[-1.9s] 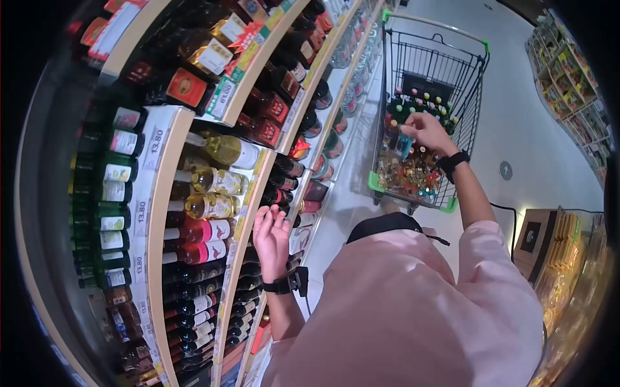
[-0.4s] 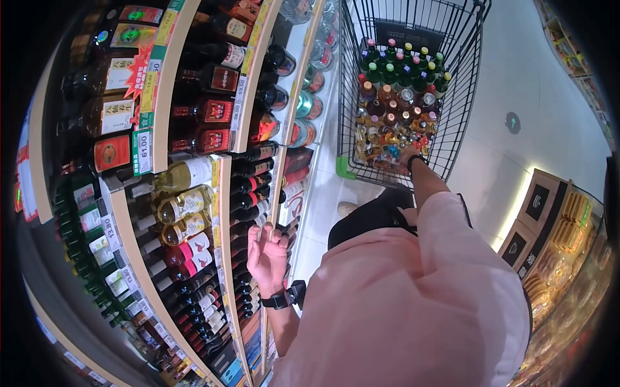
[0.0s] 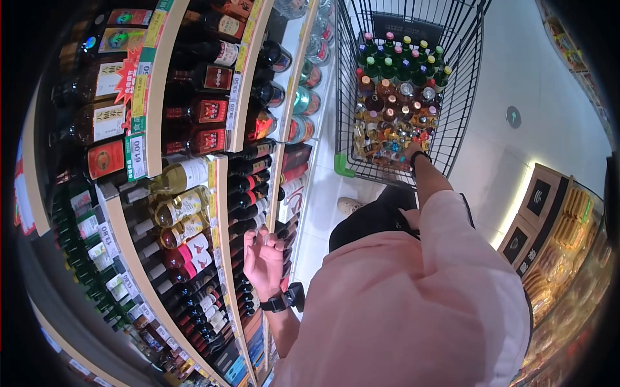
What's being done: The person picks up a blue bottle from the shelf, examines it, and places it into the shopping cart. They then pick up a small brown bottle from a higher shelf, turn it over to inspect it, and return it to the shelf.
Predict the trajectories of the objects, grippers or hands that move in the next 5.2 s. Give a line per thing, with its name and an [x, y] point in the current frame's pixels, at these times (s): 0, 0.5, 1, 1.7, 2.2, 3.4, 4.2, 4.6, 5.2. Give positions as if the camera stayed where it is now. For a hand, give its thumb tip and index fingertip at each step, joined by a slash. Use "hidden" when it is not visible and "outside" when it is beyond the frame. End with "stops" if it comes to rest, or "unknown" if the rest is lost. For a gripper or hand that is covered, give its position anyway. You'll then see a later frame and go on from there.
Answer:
small blue liquor bottle: hidden hidden hidden hidden hidden hidden hidden [152, 289] [165, 267]
left hand: [250, 248]/[252, 235] [243, 261]/[238, 247] [221, 288]/[217, 277] [216, 292]/[211, 291] [218, 301]/[218, 302] [202, 313]/[202, 312] [184, 301]/[185, 298] [168, 299]/[164, 285] [170, 298]/[168, 281]
right hand: [405, 151]/[409, 150] [413, 142]/[416, 145] [418, 132]/[420, 130] [259, 16]/[261, 20] unknown

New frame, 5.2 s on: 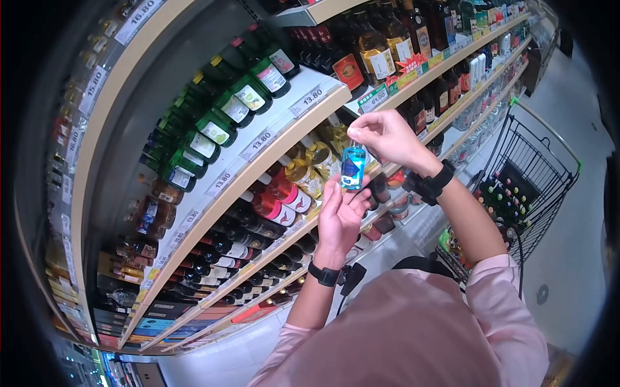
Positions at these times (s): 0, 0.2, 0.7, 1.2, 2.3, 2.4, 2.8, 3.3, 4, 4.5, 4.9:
small blue liquor bottle: [354, 166] [352, 170] [357, 179] [402, 194] [484, 271] [480, 273] [471, 277] [469, 275] hidden hidden hidden
left hand: [337, 185]/[349, 175] [336, 186]/[346, 176] [337, 190]/[365, 187] [397, 208]/[394, 192] [418, 211]/[418, 206] [419, 213]/[419, 209] [421, 219]/[422, 216] [419, 220]/[421, 216] [378, 217]/[377, 215] [337, 228]/[333, 221] [311, 238]/[307, 235]
right hand: [350, 134]/[350, 135] [346, 143]/[352, 137] [357, 147]/[356, 146] [413, 170]/[412, 173] [491, 262]/[494, 260] [486, 274]/[489, 268] [474, 274]/[479, 270] [478, 265]/[479, 265] [492, 243]/[493, 243] [500, 222]/[502, 223] [504, 88]/[503, 90]

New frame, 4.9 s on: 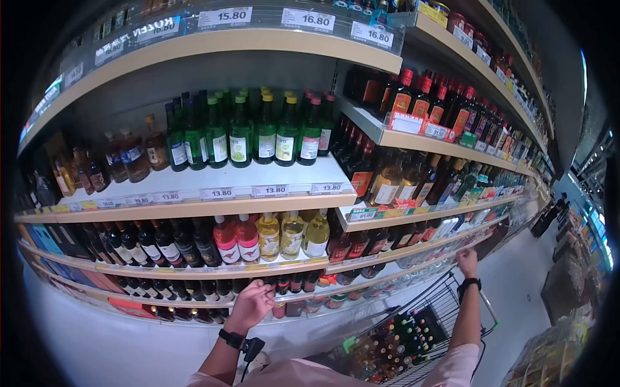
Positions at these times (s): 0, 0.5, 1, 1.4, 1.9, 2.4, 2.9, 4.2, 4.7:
small blue liquor bottle: [379, 15] [379, 15] [379, 15] [379, 16] [378, 14] outside [301, 67] [237, 253] [241, 255]
left hand: [263, 289]/[261, 284] [228, 272]/[227, 270] [204, 259]/[204, 255] [198, 253]/[202, 251] [186, 252]/[189, 252] [196, 257]/[200, 256] [217, 258]/[222, 255] [227, 268]/[231, 253] [235, 273]/[231, 256]
right hand: [459, 253]/[458, 254] [449, 85]/[450, 81] [387, 11]/[385, 8] [389, 6]/outside outside outside [303, 15]/[313, 30] [240, 230]/[240, 228] [244, 232]/[241, 228]

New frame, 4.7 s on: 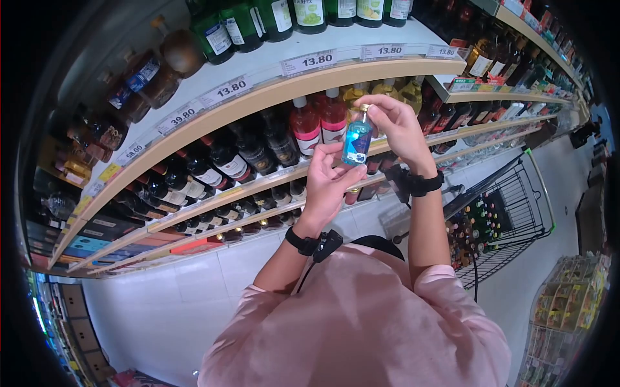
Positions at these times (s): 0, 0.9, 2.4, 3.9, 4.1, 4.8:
small blue liquor bottle: [357, 141] [368, 151] [413, 163] [474, 261] [469, 263] [451, 268]
left hand: [361, 168]/[345, 145] [354, 160]/[384, 157] [410, 175]/[407, 159] [446, 201]/[446, 197] [451, 205]/[450, 200] [460, 221]/[458, 216]
right hand: [368, 108]/[357, 104] [382, 116]/[376, 115] [429, 137]/[424, 138] [481, 256]/[482, 259] [473, 259]/[475, 262] [459, 264]/[460, 265]

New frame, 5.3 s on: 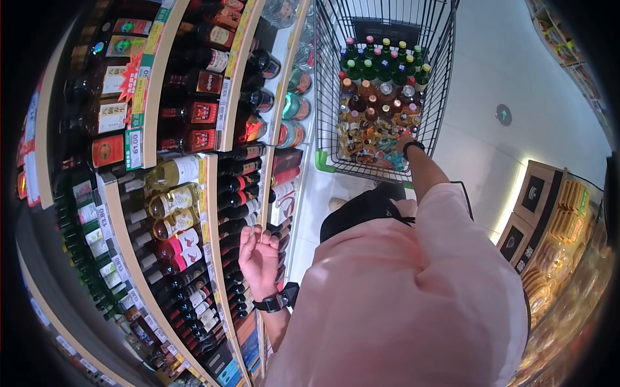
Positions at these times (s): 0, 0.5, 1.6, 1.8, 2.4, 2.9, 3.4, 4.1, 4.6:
wire shopping cart with green corners: [384, 89] [384, 89] [379, 83] [374, 83] [380, 99] [372, 114] [370, 132] [366, 166] [356, 179]
left hand: [252, 238]/[248, 229] [242, 232]/[237, 221] [266, 265]/[257, 258] [266, 280]/[264, 276] [296, 338]/[296, 336] [301, 354]/[302, 351] [310, 326]/[310, 321] [352, 262]/[347, 255] [349, 269]/[344, 266]
right hand: [397, 146]/[401, 143] [401, 122]/[398, 121] [391, 187]/[389, 179] [389, 188]/[388, 178] [392, 182]/[387, 167] [375, 192]/[374, 182] [354, 218]/[355, 216] [496, 86]/[491, 59] [489, 87]/[474, 63]

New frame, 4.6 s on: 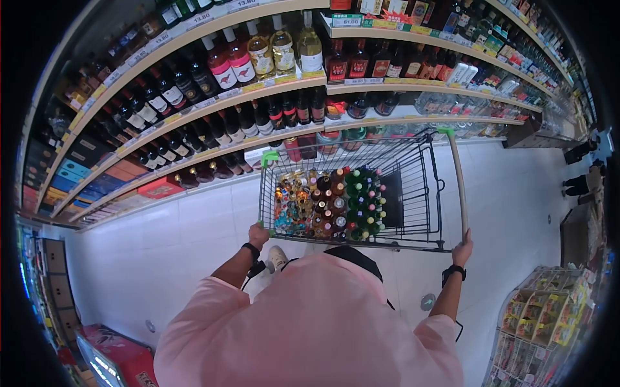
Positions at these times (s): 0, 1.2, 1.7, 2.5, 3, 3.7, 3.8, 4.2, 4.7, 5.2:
wire shopping cart with green corners: [354, 195] [351, 159] [346, 160] stops
left hand: [267, 232]/[264, 227] [272, 198]/[272, 197] [270, 196]/[268, 194] [134, 169]/[142, 146] [170, 149]/[153, 132] [169, 151]/[168, 164] [167, 159]/[167, 169] [158, 173]/[161, 174] [172, 185]/[180, 173] [175, 160]/[180, 149]
right hand: [463, 245]/[471, 227] [450, 189]/[469, 178] [453, 187]/[469, 177] [346, 118]/[314, 102] [321, 105]/[322, 89] [325, 117]/[336, 131] [322, 127]/[335, 137] [333, 138]/[324, 126] [330, 181]/[335, 169] [314, 155]/[314, 151]

